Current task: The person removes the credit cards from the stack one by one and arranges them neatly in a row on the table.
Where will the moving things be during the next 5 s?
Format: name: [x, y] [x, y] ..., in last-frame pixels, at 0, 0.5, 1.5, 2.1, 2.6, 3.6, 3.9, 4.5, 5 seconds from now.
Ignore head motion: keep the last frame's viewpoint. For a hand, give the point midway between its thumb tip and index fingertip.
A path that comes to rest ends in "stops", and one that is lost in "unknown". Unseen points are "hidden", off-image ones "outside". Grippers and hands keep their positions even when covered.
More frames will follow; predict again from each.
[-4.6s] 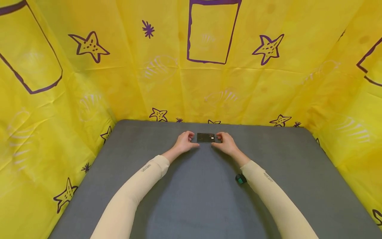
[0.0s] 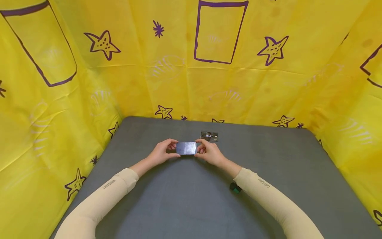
plain black credit card: [186, 148] [178, 153] [165, 161] [159, 163] [156, 165] [155, 164] [156, 165] [157, 162] [158, 159]
left hand: [177, 150] [168, 156] [155, 163] [148, 165] [145, 165] [144, 165] [144, 165] [146, 163] [147, 159]
right hand: [193, 149] [184, 155] [171, 164] [164, 167] [161, 168] [161, 168] [161, 168] [163, 166] [165, 162]

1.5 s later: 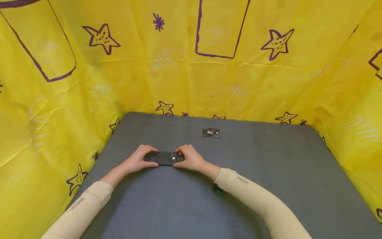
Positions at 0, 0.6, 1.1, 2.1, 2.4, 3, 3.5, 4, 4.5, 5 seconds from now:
plain black credit card: [166, 158] [159, 160] [156, 161] [156, 161] [156, 161] [157, 159] [159, 155] stops
left hand: [155, 159] [149, 161] [146, 162] [145, 162] [145, 162] [147, 159] [148, 156] [148, 156] [153, 154] [166, 149]
right hand: [172, 160] [165, 163] [162, 165] [162, 165] [162, 164] [164, 162] [165, 158] [166, 158] [171, 156] [180, 151]

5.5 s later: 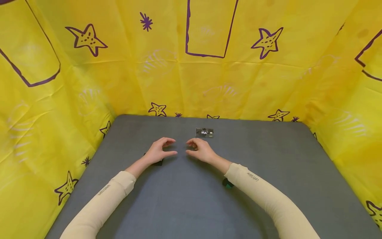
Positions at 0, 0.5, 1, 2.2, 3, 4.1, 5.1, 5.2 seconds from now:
left hand: [173, 148] [181, 147] [188, 142] [195, 135] stops
right hand: [184, 148] [194, 145] [203, 142] [211, 137] [210, 135] stops

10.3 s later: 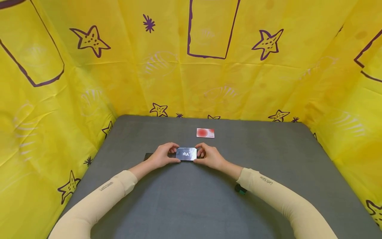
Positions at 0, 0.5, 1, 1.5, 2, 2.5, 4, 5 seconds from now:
black VIP card: [186, 154] [181, 156] [176, 158] stops
left hand: [177, 155] [172, 157] [167, 160] [166, 160] [166, 161] [166, 161] [169, 160] [178, 156]
right hand: [192, 156] [187, 158] [182, 160] [181, 161] [181, 161] [180, 162] [182, 160] [189, 156]

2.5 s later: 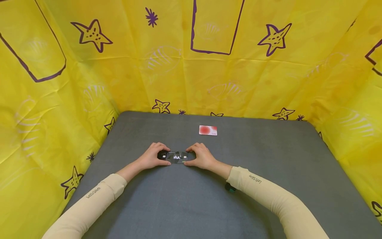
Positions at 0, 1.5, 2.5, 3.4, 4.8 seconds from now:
left hand: [168, 158] [171, 157] [180, 153] [190, 147] [198, 139]
right hand: [183, 159] [184, 158] [191, 154] [203, 148] [212, 138]

